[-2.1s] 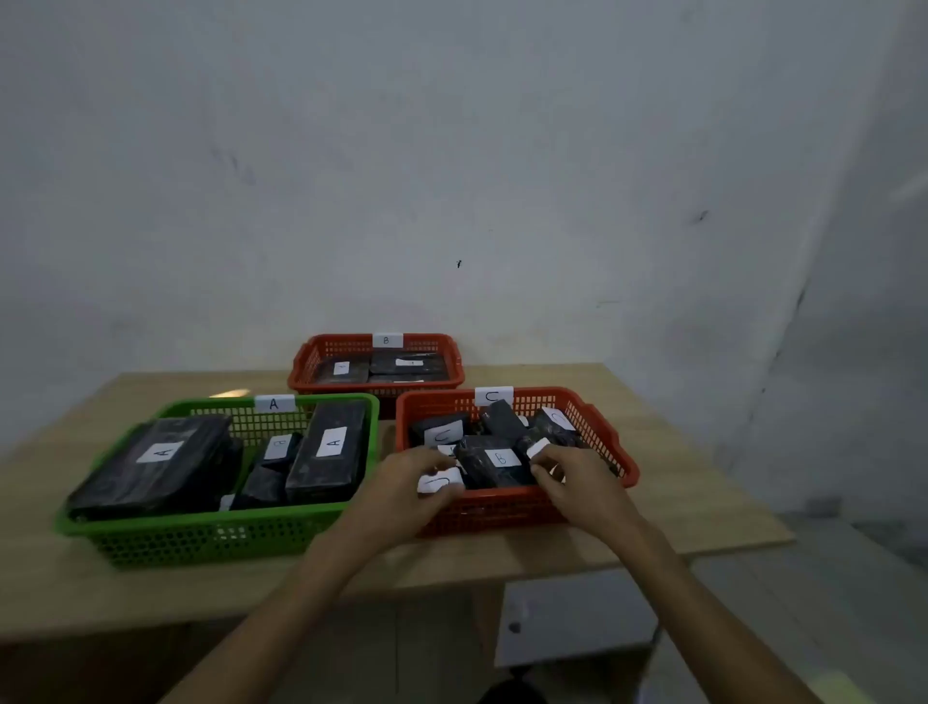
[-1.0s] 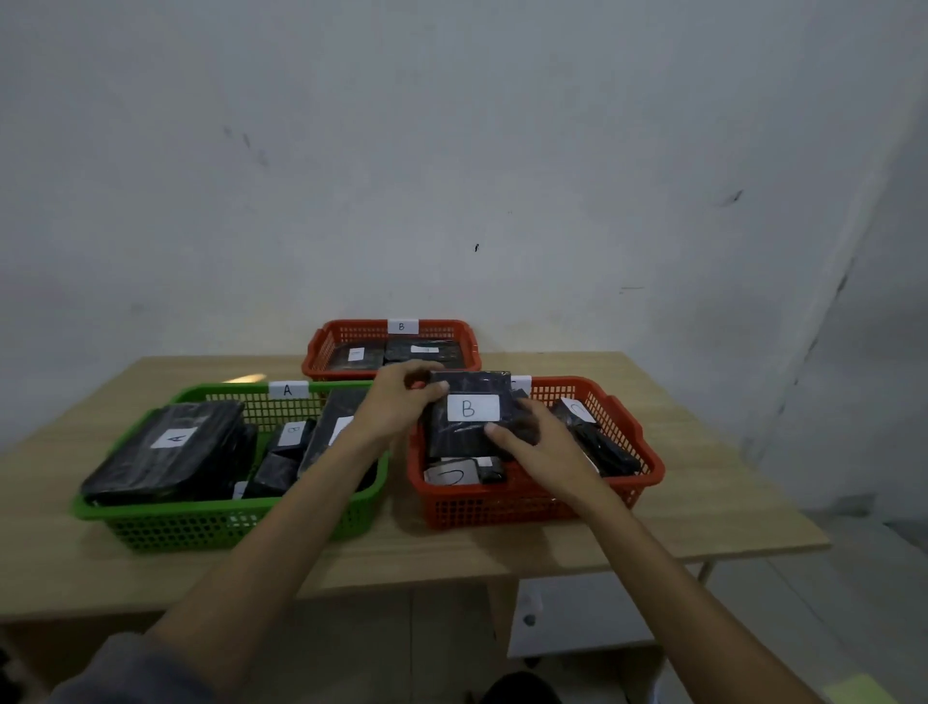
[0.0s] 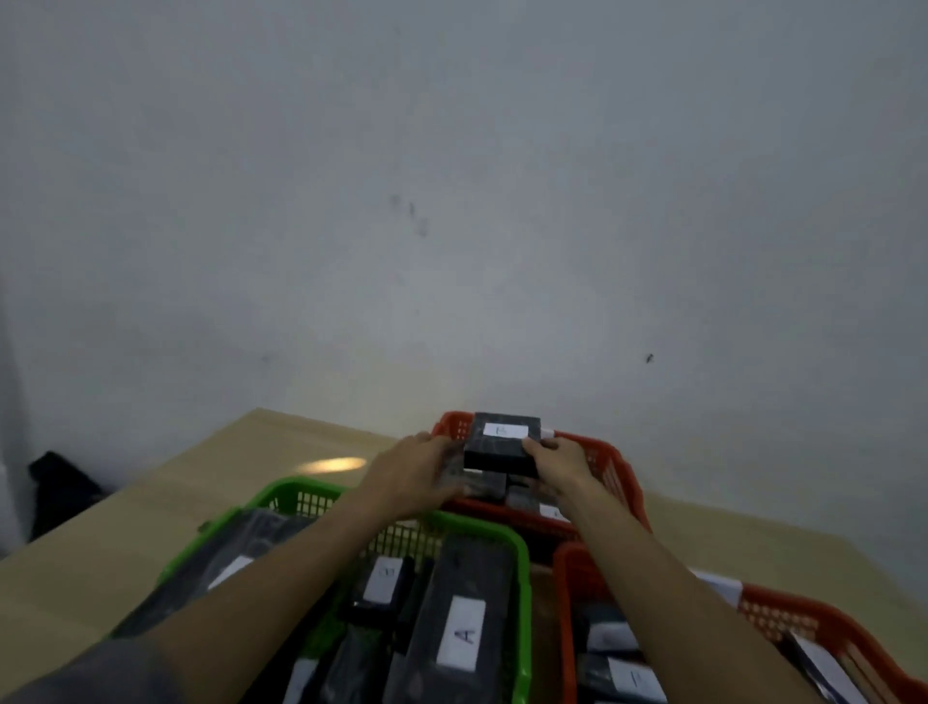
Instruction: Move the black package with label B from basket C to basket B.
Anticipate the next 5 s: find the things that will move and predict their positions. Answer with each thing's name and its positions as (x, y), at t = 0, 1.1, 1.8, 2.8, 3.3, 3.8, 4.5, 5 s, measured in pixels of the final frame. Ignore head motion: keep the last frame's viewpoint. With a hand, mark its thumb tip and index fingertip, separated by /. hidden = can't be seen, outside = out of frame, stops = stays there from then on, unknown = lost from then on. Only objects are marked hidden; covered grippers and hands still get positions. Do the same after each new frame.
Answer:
square black package labeled B: (503, 440) (474, 447) stops
slim black package labeled B: outside outside outside (666, 703) (673, 649) (576, 487) (548, 454) (549, 457)
left hand: (473, 485)/(457, 445) (465, 500)/(446, 467) (622, 647)/(606, 570) (598, 673)/(602, 663) (613, 626)/(627, 594) (506, 554)/(492, 477) (522, 486)/(502, 477) (530, 490)/(507, 481)
right hand: (522, 441)/(524, 444) (467, 457)/(492, 446) (650, 613)/(647, 605) outside outside/(733, 643) (606, 524)/(613, 478) (572, 466)/(571, 451) (578, 474)/(577, 460)

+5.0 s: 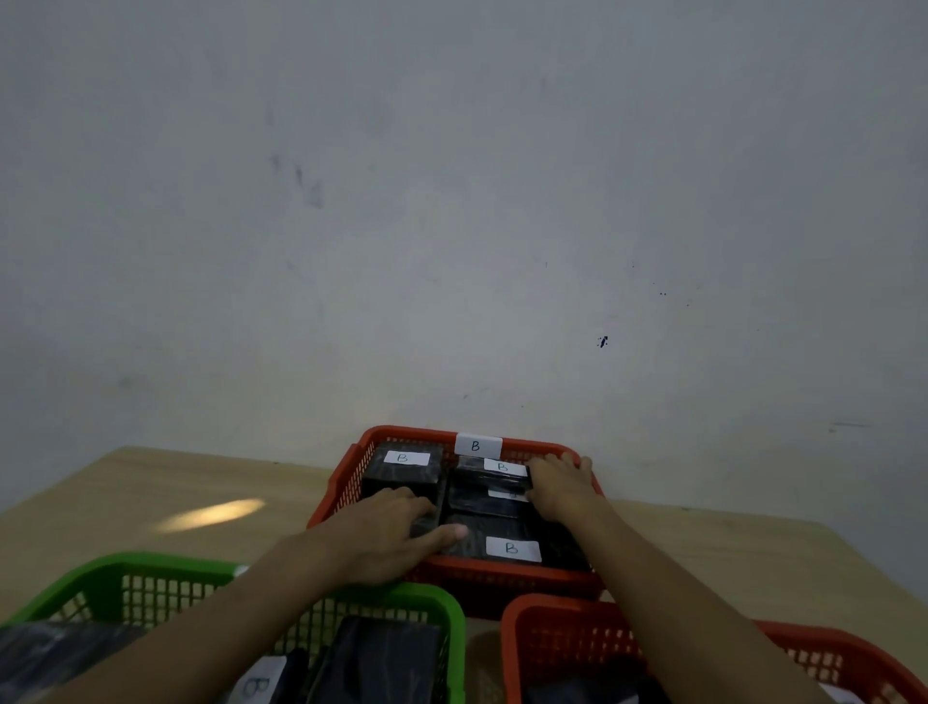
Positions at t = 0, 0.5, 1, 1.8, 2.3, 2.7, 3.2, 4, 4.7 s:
long black package labeled B: outside outside outside outside outside outside outside (578, 515) (518, 510)
left hand: (464, 530)/(439, 513) (528, 578)/(497, 538) outside outside/(710, 669) outside/(675, 697) outside outside (521, 554)/(523, 470) (472, 509)/(481, 481)
right hand: (532, 489)/(530, 471) (590, 524)/(573, 522) outside outside outside outside outside (706, 637)/(702, 611) (627, 662)/(623, 595)

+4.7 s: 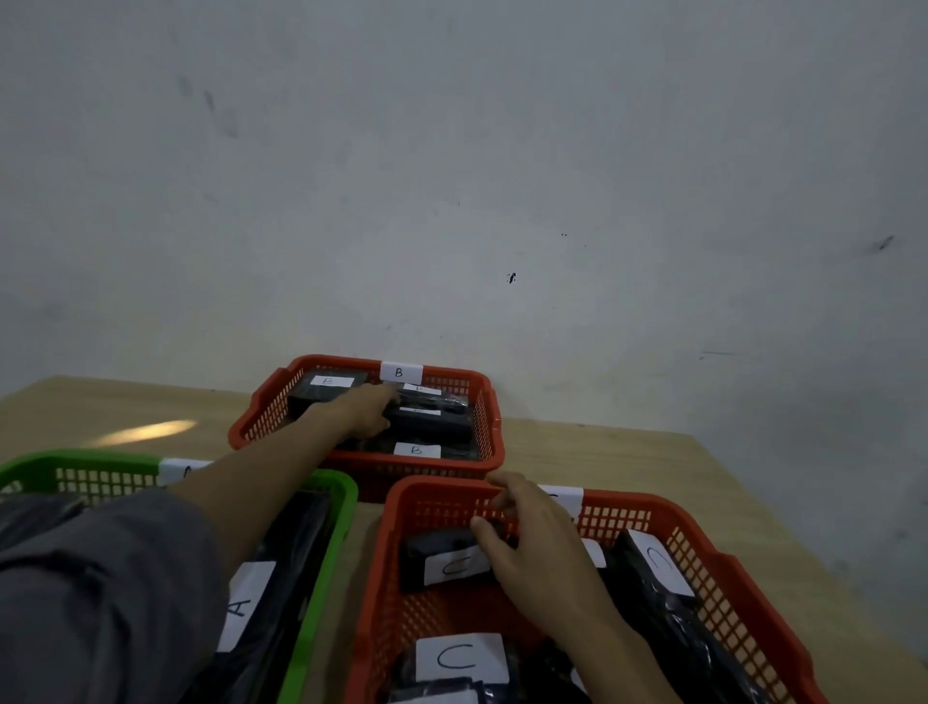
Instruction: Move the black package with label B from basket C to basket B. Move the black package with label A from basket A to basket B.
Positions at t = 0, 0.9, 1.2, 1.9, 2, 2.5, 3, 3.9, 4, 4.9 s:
long flat black package labeled C: (689, 646) (650, 595) (619, 583) (602, 555) (603, 554) (619, 599) (634, 609) (661, 626) stops
long black package labeled A: (254, 602) (254, 602) (254, 602) (254, 602) (254, 602) (254, 602) (254, 602) (240, 590) (220, 577) (77, 465)
left hand: (387, 421)/(398, 400) (535, 607)/(547, 544) (595, 681)/(576, 621) (559, 570)/(565, 532) (562, 565)/(565, 528) (481, 512)/(488, 502) (280, 472)/(297, 456) outside/(218, 600) (196, 652)/(190, 627) outside/(13, 524)
right hand: (473, 509)/(479, 465) (681, 638)/(692, 604) (680, 676)/(681, 654) (652, 678)/(711, 543) (651, 673)/(707, 546) (653, 679)/(703, 645) (522, 593)/(553, 565) (353, 559)/(331, 545) (355, 562)/(327, 552) (204, 630)/(226, 560)

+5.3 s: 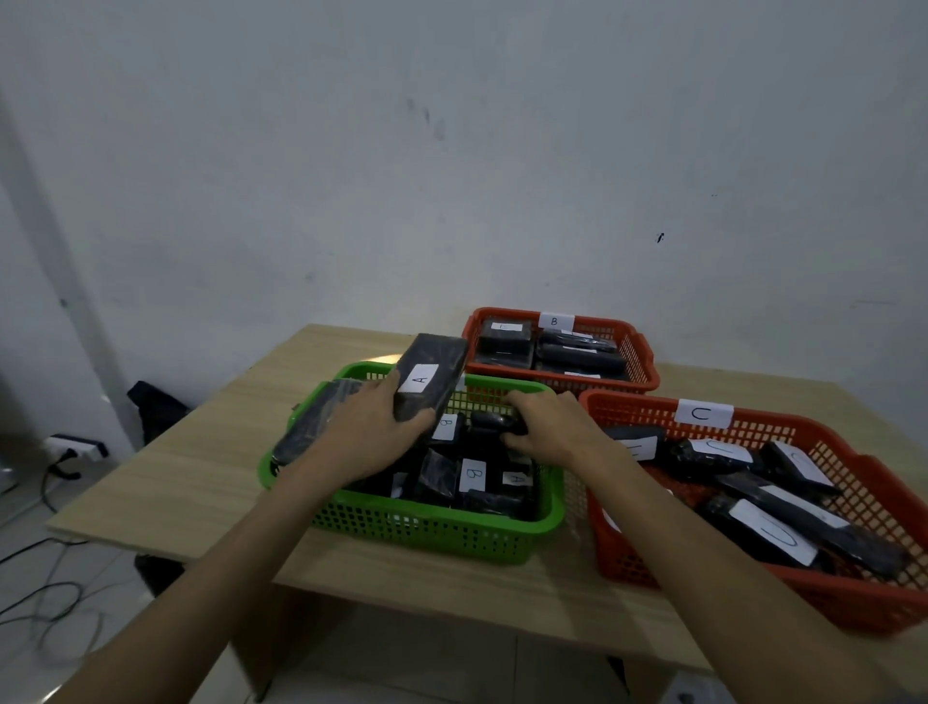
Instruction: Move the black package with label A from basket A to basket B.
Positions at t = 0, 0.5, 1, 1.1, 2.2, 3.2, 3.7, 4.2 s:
long black package labeled A: (420, 379) (408, 386) (382, 378) (381, 377) (333, 400) stops
small black package labeled B: (445, 430) (445, 430) hidden hidden (501, 381) (513, 348) (514, 351) (506, 348)
square black package labeled A: (496, 424) (480, 437) (510, 430) stops
left hand: (433, 408)/(412, 373) (427, 422)/(389, 371) (392, 407)/(368, 369) (391, 405)/(367, 370) (454, 404)/(425, 358) (494, 337)/(488, 331) (510, 358)/(506, 339) (512, 337)/(500, 329)
right hand: (499, 430)/(504, 405) (472, 462)/(469, 426) (410, 432)/(451, 405) (412, 427)/(451, 396) (484, 392)/(517, 356) (561, 371)/(574, 342) (543, 379)/(550, 359) (546, 374)/(546, 363)

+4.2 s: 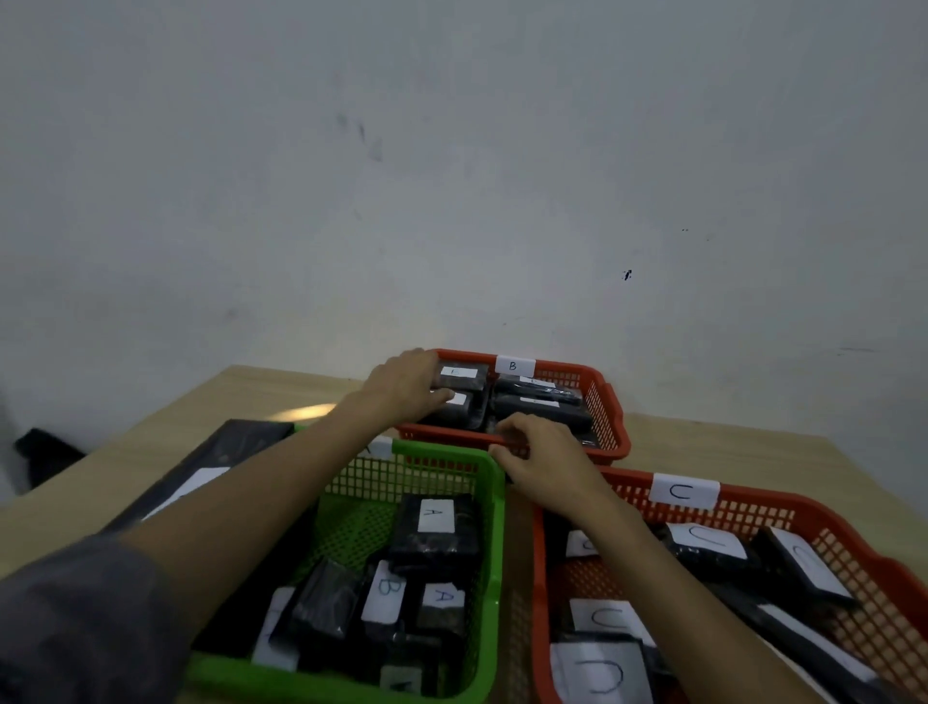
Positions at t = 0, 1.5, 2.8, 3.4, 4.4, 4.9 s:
narrow black package labeled B: (386, 597) (363, 589) (558, 420) (558, 427) stops
square black package labeled A: (436, 525) (436, 525) (436, 525) (436, 525) (433, 526) (418, 518)
left hand: (451, 392)/(437, 382) (368, 549)/(355, 520) (487, 424)/(485, 404) (510, 432)/(506, 420) (449, 506)/(427, 499) (408, 534)/(410, 525)
right hand: (489, 443)/(491, 426) (484, 479)/(476, 470) (574, 433)/(577, 416) (566, 435)/(581, 417) (494, 458)/(495, 450) (467, 503)/(450, 492)

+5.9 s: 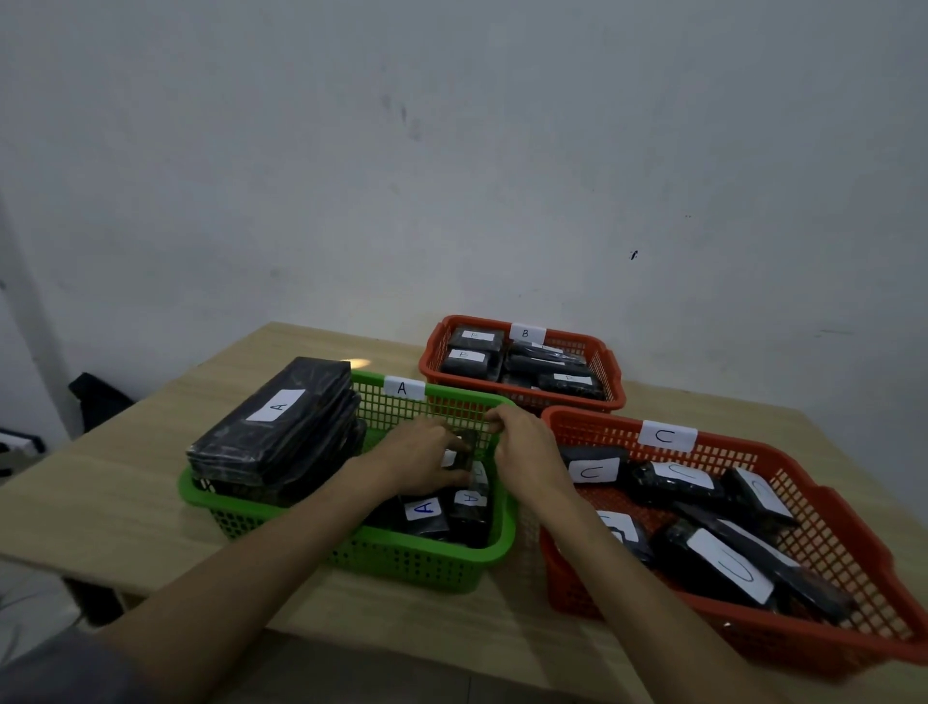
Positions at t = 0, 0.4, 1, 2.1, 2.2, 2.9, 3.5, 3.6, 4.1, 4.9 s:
tiny black package labeled B: hidden (473, 473) hidden (522, 364) (525, 376) stops
square black package labeled A: (450, 459) (413, 441) (402, 453) hidden hidden hidden (402, 451) stops
small shiny black package labeled A: hidden hidden hidden hidden hidden hidden (446, 545) (446, 545) (447, 539) (448, 451)
left hand: (474, 476)/(468, 444) (427, 448)/(430, 431) (408, 409)/(414, 394) (508, 348)/(517, 351) (520, 358)/(524, 361) (520, 386)/(529, 370) (516, 371)/(518, 368) (495, 413)/(499, 407) (442, 530)/(453, 532) (422, 433)/(433, 411)
right hand: (510, 436)/(488, 413) (495, 447)/(485, 449) (466, 465)/(472, 449) (589, 375)/(583, 369) (585, 377)/(577, 373) (569, 387)/(568, 384) (556, 385)/(556, 379) (544, 386)/(544, 381) (477, 424)/(476, 420) (490, 417)/(491, 433)

